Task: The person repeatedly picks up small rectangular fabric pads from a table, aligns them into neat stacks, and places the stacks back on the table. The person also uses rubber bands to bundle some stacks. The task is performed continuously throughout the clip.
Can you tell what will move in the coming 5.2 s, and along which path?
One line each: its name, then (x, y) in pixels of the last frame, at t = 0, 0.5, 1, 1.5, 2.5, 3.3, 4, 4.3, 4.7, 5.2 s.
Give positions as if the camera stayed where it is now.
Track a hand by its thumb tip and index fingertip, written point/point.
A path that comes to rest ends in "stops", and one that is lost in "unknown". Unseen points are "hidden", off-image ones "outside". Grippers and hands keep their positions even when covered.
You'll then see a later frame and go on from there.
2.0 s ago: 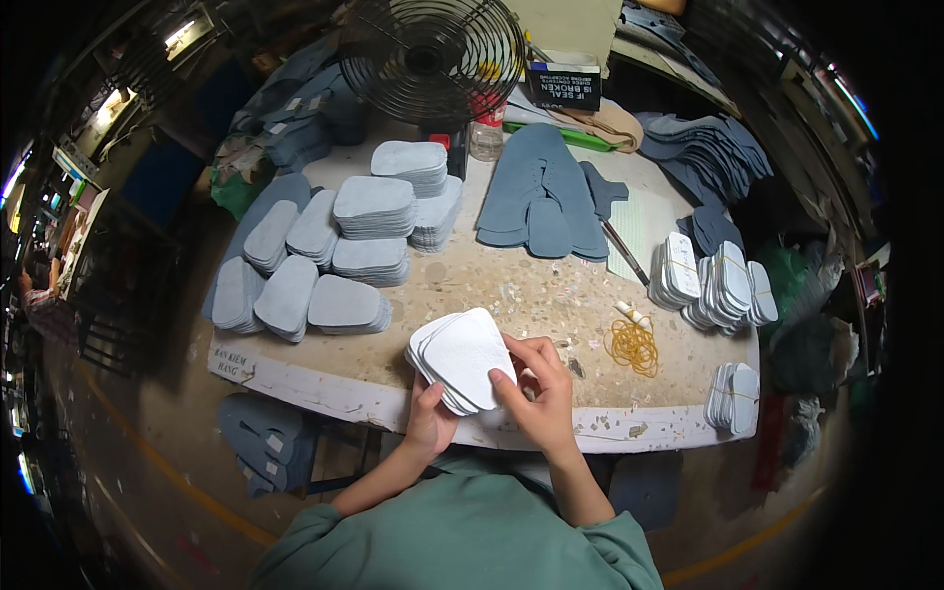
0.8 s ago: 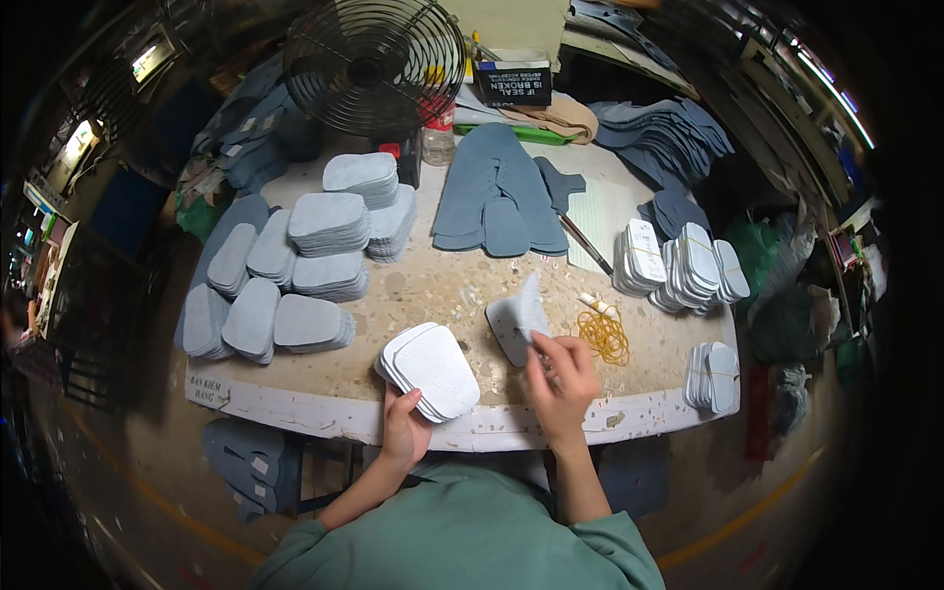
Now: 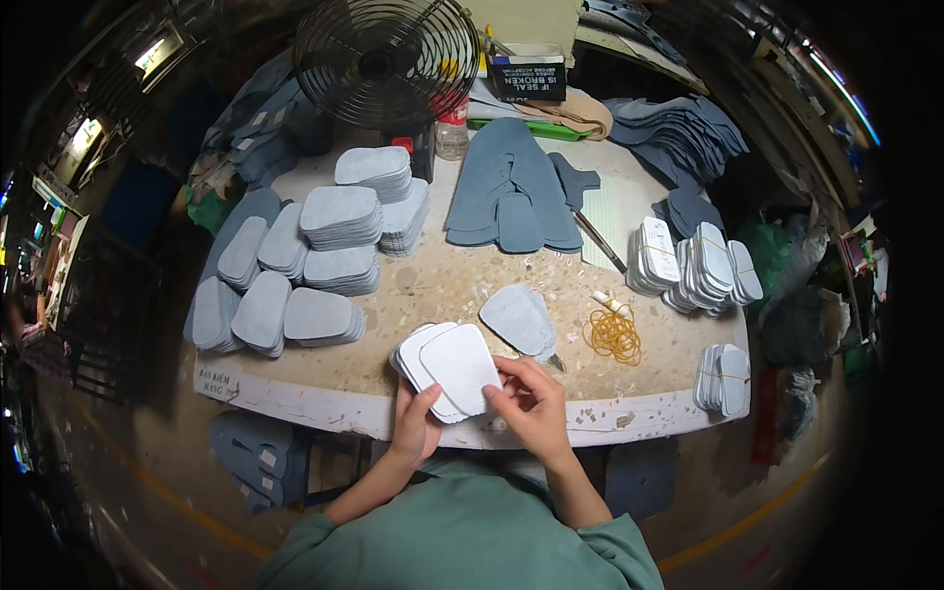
right hand: (488, 389)/(488, 365) (497, 381)/(495, 358) (493, 387)/(494, 358) (491, 387)/(490, 365) (493, 384)/(491, 359) (487, 389)/(488, 357) (487, 388)/(490, 353) (526, 356)/(529, 327) (504, 382)/(504, 347) (494, 380)/(495, 354)

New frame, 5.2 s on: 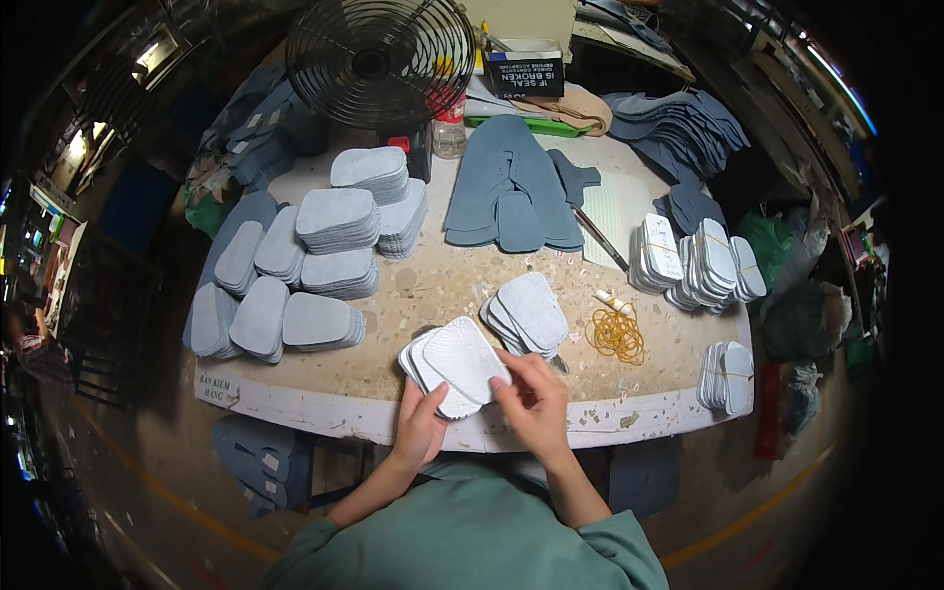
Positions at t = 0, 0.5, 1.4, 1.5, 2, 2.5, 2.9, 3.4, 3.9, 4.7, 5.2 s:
stack of pale blue-white fabric pads: (448, 369) (452, 370) (444, 369) (445, 371) (442, 369) (447, 371) (447, 370) (446, 368) (441, 369) (529, 313) (491, 345)
left hand: (442, 386)/(437, 348) (442, 384)/(437, 348) (442, 384)/(431, 346) (441, 385)/(431, 347) (444, 384)/(432, 345) (445, 386)/(433, 346) (429, 377)/(442, 349) (421, 374)/(444, 352) (418, 371)/(447, 347) (448, 385)/(464, 364) (435, 388)/(428, 354)
right hand: (496, 382)/(496, 356) (494, 388)/(495, 359) (485, 392)/(484, 357) (505, 381)/(504, 348) (490, 386)/(489, 358) (499, 380)/(500, 349) (542, 350)/(537, 325) (545, 354)/(543, 327) (546, 357)/(550, 328) (562, 326)/(570, 307) (491, 364)/(525, 336)

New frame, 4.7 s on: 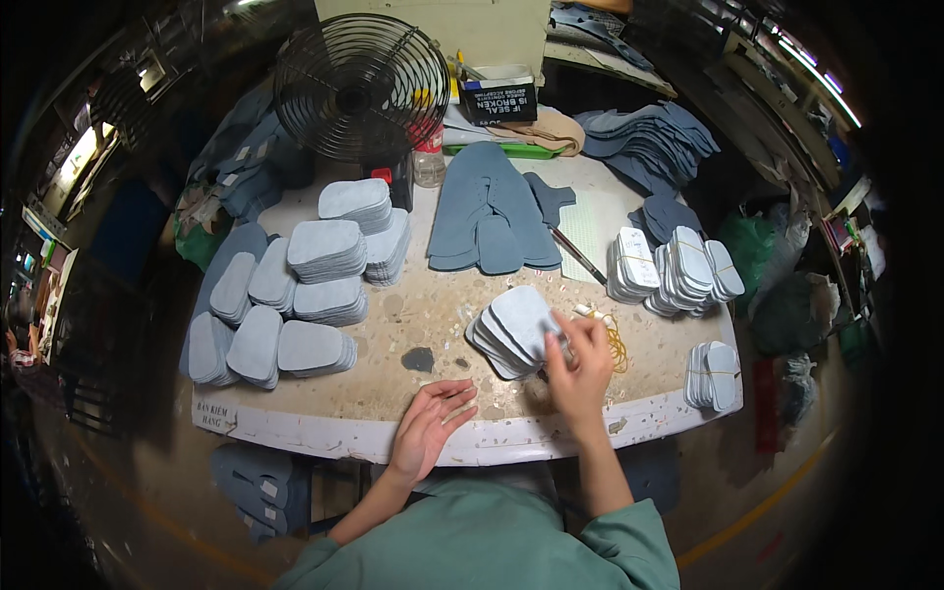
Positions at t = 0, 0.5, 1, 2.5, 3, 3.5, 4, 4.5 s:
stack of pale blue-white fabric pads: (512, 330) (478, 363) (455, 410) (291, 421) (247, 408) stops
stack of pale blue-white fabric pads: (710, 265) (710, 265) (710, 265) (710, 265) (710, 265) (710, 265) (703, 263) (696, 282)
yellow rubber band: hidden hidden hidden hidden hidden (706, 265) (706, 265) (696, 301)
left hand: (438, 403)/(453, 383) (426, 406)/(418, 374) (457, 448)/(423, 357) (273, 418)/(260, 399) (216, 404)/(204, 400) (434, 425)/(440, 424) (450, 424)/(458, 422) (482, 428)/(485, 394)
right hand: (545, 340)/(551, 322) (478, 381)/(510, 353) (469, 440)/(465, 372) (493, 389)/(478, 365) (473, 408)/(464, 389) (710, 279)/(739, 261) (703, 290)/(728, 258) (678, 323)/(723, 285)

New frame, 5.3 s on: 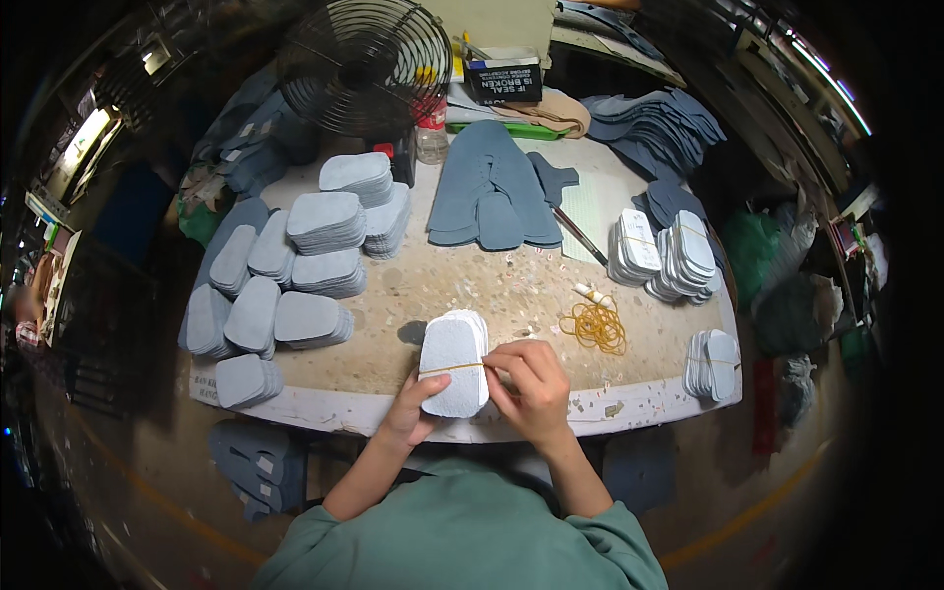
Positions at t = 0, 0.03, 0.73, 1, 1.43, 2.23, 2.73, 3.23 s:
stack of pale blue-white fabric pads: (454, 363) (458, 365) (431, 360) (429, 362) (439, 360) (409, 370) stops
yellow rubber band: (454, 367) (458, 369) (607, 335) hidden hidden hidden hidden hidden
left hand: (440, 375)/(455, 348) (446, 381)/(461, 352) (399, 376)/(431, 354) (403, 384)/(418, 348) (412, 384)/(425, 346) (323, 461)/(304, 451) outside unknown
right hand: (491, 367)/(492, 356) (498, 363)/(500, 354) (595, 350)/(597, 349) outside/(461, 589) (456, 543)/(438, 544) outside outside outside

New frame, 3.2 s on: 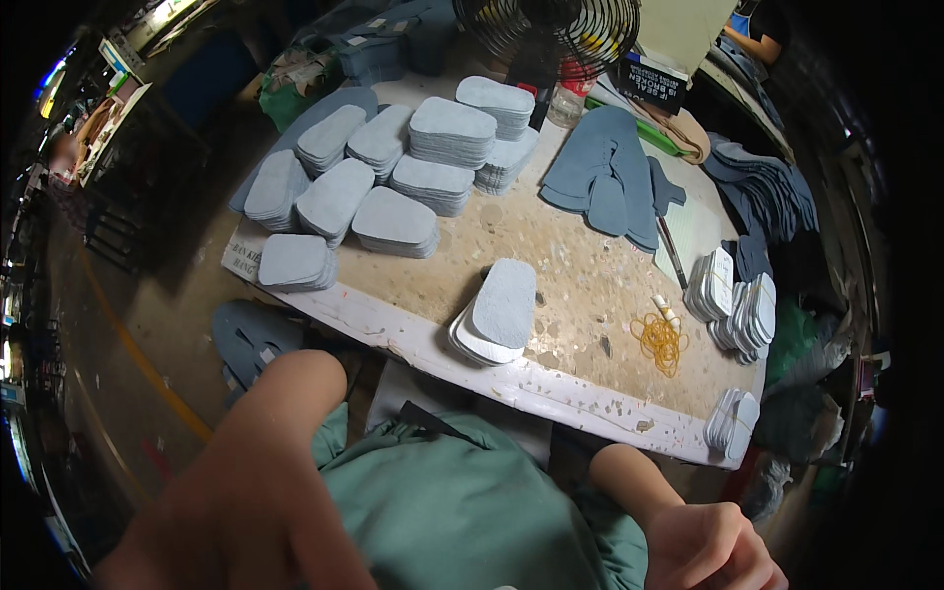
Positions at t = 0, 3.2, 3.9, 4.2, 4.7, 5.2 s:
right hand: outside outside (503, 344)/(525, 304) (521, 331)/(527, 301) (512, 356)/(510, 322) (593, 323)/(606, 303)

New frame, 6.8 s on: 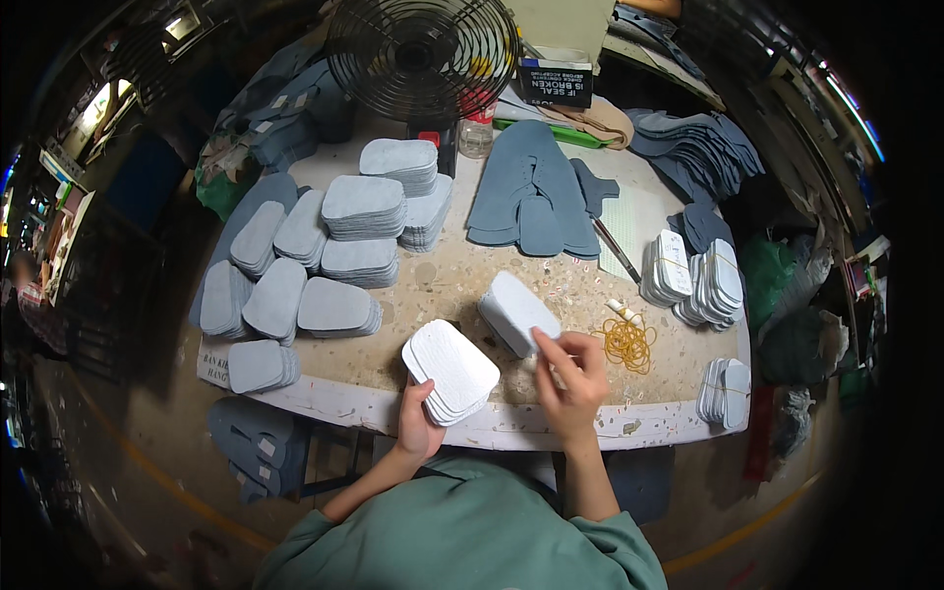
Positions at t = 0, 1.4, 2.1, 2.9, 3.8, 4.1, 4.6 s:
right hand: (542, 353)/(539, 334) (504, 370)/(503, 346) (541, 350)/(544, 329) (497, 385)/(498, 361) (487, 389)/(486, 364) (524, 359)/(524, 337) (488, 391)/(486, 360)

